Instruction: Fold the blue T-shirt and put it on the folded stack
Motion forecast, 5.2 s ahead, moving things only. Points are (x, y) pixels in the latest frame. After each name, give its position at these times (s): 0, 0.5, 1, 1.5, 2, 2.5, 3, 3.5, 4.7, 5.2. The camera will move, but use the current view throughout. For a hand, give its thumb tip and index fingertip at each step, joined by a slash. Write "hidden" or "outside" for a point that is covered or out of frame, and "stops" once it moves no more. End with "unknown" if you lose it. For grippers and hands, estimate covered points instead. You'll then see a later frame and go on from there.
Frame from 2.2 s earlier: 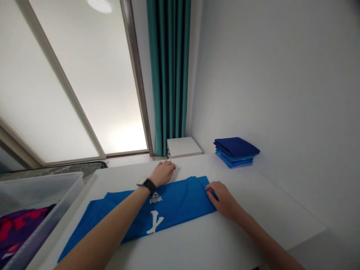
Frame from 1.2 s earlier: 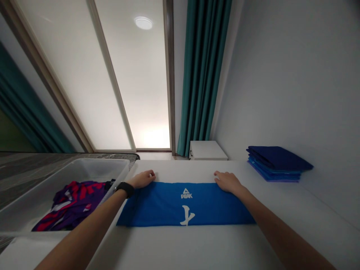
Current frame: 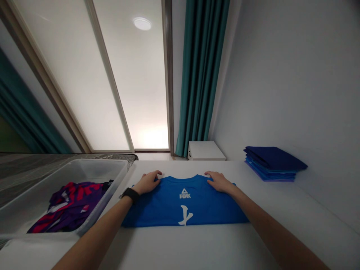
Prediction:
left hand: (159, 180)/(162, 175) (157, 179)/(158, 180) (147, 204)/(153, 202) (148, 195)/(152, 193) (146, 182)/(147, 182) (145, 182)/(147, 180) (141, 181)/(142, 179) (146, 184)/(148, 182) (137, 193)/(138, 193) (144, 185)/(145, 184)
right hand: (208, 180)/(204, 175) (212, 179)/(210, 180) (223, 207)/(219, 207) (224, 195)/(218, 188) (219, 180)/(216, 178) (218, 181)/(215, 179) (227, 179)/(223, 179) (223, 185)/(218, 178) (234, 194)/(231, 195) (223, 183)/(221, 185)

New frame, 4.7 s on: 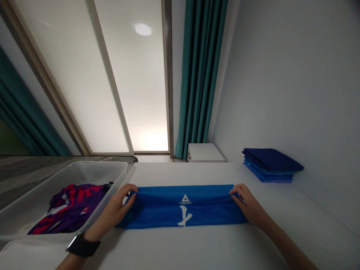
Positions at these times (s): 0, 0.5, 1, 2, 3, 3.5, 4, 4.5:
left hand: (137, 195)/(138, 194) (144, 186)/(145, 186) (141, 185)/(145, 187) (141, 185)/(144, 189) (143, 188)/(145, 188) (153, 194)/(154, 183) (179, 214)/(180, 192) (179, 213)/(179, 191)
right hand: (233, 195)/(230, 196) (222, 185)/(220, 186) (223, 187)/(220, 188) (221, 186)/(222, 189) (221, 184)/(220, 187) (214, 189)/(211, 183) (185, 205)/(185, 189) (209, 197)/(211, 184)

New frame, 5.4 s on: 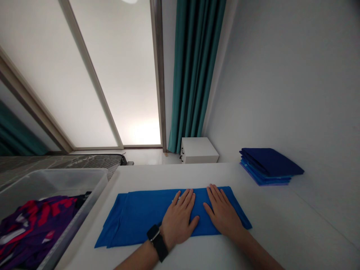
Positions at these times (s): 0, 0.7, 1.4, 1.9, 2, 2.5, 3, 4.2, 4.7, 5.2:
left hand: (200, 217)/(198, 195) (195, 210)/(193, 190) (149, 212)/(147, 191) (145, 208)/(148, 189) (140, 208)/(143, 190) unknown
right hand: (204, 203)/(207, 188) (204, 198)/(207, 184) (204, 200)/(207, 185) (168, 204)/(166, 189) (152, 207)/(152, 190) (132, 213)/(137, 194) (143, 211)/(149, 191) (200, 203)/(203, 187) (210, 198)/(212, 185) (210, 198)/(212, 184)

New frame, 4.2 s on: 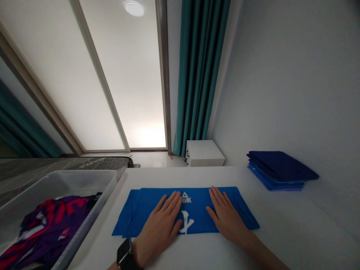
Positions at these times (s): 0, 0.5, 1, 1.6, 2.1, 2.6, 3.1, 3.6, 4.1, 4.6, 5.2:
left hand: (181, 220)/(185, 199) (222, 212)/(218, 193) (220, 212)/(217, 195) (188, 208)/(187, 189) (154, 211)/(155, 191) (166, 217)/(174, 197) (168, 223)/(172, 202) (168, 234)/(180, 211) (168, 244)/(179, 216) (165, 239)/(179, 215) (171, 248)/(180, 220)
right hand: (206, 207)/(209, 190) (217, 202)/(218, 188) (216, 201)/(218, 187) (216, 202)/(218, 188) (217, 203)/(219, 188) (202, 212)/(209, 195) (204, 205)/(204, 187) (197, 200)/(203, 186) (189, 200)/(194, 184) (193, 195)/(197, 182) (189, 193)/(194, 180)

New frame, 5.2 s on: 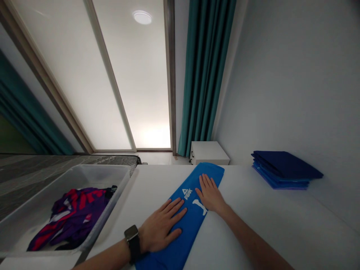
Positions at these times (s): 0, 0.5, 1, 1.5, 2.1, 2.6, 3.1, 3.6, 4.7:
blue T-shirt with white logo: (192, 200) (195, 202) (196, 200) (199, 199) (200, 201) (200, 202) (201, 208) (202, 211) (202, 211)
left hand: (181, 232)/(189, 209) (190, 235)/(193, 210) (202, 236)/(200, 209) (213, 241)/(205, 210) (194, 216)/(193, 196) (185, 206)/(188, 191) (179, 244)/(188, 243) (181, 258)/(187, 258) (186, 266)/outside
right hand: (196, 188)/(200, 177) (189, 188)/(196, 177) (189, 185)/(192, 174) (189, 186)/(191, 174) (192, 195)/(195, 182) (190, 216)/(192, 195) (193, 248)/(187, 220) outside/(193, 264) (198, 269)/(194, 269)

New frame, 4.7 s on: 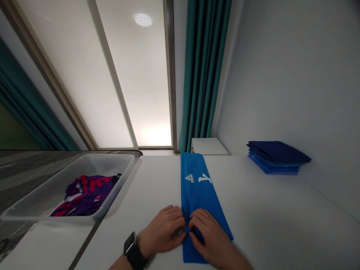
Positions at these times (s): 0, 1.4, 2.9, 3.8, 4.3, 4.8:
blue T-shirt with white logo: (198, 189) (198, 190) (198, 189) (198, 197) (197, 194) (194, 189)
left hand: (184, 231)/(182, 234) (185, 238)/(191, 238) (189, 235)/(193, 239) unknown
right hand: (194, 233)/(190, 233) (206, 242)/(198, 239) (215, 249)/(204, 225) (218, 248)/(213, 249) (203, 191)/(201, 193) (199, 183)/(198, 183)

